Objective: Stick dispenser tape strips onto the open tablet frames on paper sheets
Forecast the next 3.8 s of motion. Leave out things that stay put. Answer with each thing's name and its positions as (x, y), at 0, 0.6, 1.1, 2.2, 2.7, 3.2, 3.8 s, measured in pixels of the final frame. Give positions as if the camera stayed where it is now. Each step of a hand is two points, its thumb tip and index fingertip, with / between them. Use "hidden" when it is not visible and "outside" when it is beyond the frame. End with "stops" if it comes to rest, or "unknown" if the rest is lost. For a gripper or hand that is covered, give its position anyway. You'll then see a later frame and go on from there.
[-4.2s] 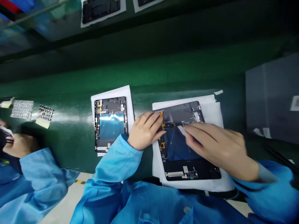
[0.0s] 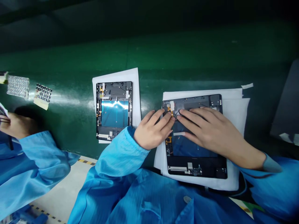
white tape strip: (178, 134) (178, 132) (169, 122) (174, 121) (177, 119) (182, 117) (182, 117)
white tape strip: hidden hidden hidden hidden hidden (296, 168) (214, 123)
left hand: (171, 129)/(174, 119) (174, 128)/(176, 118) (175, 126)/(178, 118) (172, 126)/(176, 119) (170, 124)/(179, 114) (184, 125)/(185, 119) (196, 120)/(198, 114)
right hand: (183, 131)/(178, 117) (183, 128)/(179, 116) (186, 120)/(175, 121) (190, 121)/(177, 117) outside outside (220, 123)/(222, 114)

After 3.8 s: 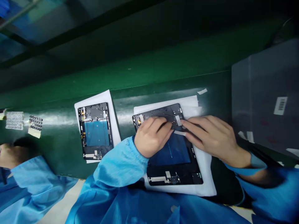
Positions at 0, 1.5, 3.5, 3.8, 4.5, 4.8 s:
open black tablet frame: (168, 146) (93, 138) (94, 134) stops
white paper sheet: (171, 146) (96, 134) (97, 130) stops
white tape strip: hidden hidden hidden hidden (250, 158) (158, 139)
left hand: (166, 131)/(167, 125) (77, 124)/(74, 119) (147, 132)/(148, 125) (156, 133)/(157, 122) (149, 131)/(151, 122) (150, 133)/(152, 122)
right hand: (185, 132)/(183, 124) (201, 155)/(196, 155) (109, 187)/(94, 186) (257, 187)/(285, 185) (258, 166)/(262, 167) (165, 143)/(163, 133)

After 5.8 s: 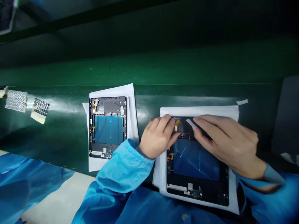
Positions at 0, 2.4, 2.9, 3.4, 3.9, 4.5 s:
white tape strip: (191, 123) (177, 120) stops
white tape strip: hidden hidden (181, 153) (185, 153) (180, 139) (177, 134)
left hand: (180, 132)/(174, 119) (174, 144)/(176, 135) (175, 148)/(175, 137) (178, 147)/(181, 136) (177, 141)/(182, 135) (177, 140)/(181, 133)

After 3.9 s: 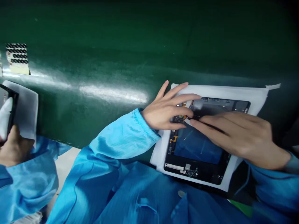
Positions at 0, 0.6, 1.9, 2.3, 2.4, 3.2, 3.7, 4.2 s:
white tape strip: hidden hidden hidden hidden hidden (241, 138) (219, 138) (218, 137)
left hand: (183, 125)/(190, 119) (184, 124)/(190, 117) (184, 128)/(187, 120) (179, 127)/(189, 116) (181, 125)/(191, 116) (239, 124)/(225, 118) (227, 120)/(224, 121) (225, 121)/(220, 118)
right hand: (209, 131)/(196, 129) (203, 120)/(191, 118) (203, 124)/(190, 118) (291, 182)/outside (283, 187)/outside (244, 133)/(257, 124) (227, 138)/(234, 126) (225, 137)/(233, 123)

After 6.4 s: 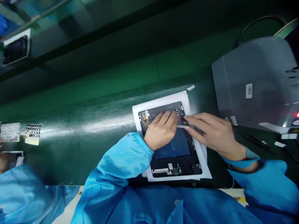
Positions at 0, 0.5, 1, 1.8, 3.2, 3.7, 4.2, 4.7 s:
open black tablet frame: (170, 140) (170, 140) (170, 140) (170, 140) (170, 140) (170, 140) (170, 140) (175, 144)
white tape strip: (147, 114) (147, 114) (147, 114) (147, 114) (147, 114) (147, 114) (147, 114) (152, 118)
white tape strip: hidden hidden hidden hidden hidden (152, 126) (152, 126) (159, 131)
white tape strip: (183, 126) (177, 115) (178, 115) (179, 116) (179, 115) (179, 116) (179, 116) (191, 118)
left hand: (175, 123)/(177, 116) (175, 123)/(178, 117) (175, 124)/(177, 117) (176, 120)/(175, 116) (177, 119)/(175, 115) (141, 114)/(138, 109) (142, 108)/(141, 112) (153, 140)/(157, 129)
right hand: (185, 126)/(183, 117) (184, 119)/(179, 114) (186, 121)/(181, 117) (189, 132)/(182, 121) (185, 126)/(180, 117) (186, 126)/(180, 117) (183, 127)/(180, 117) (193, 127)/(189, 113)

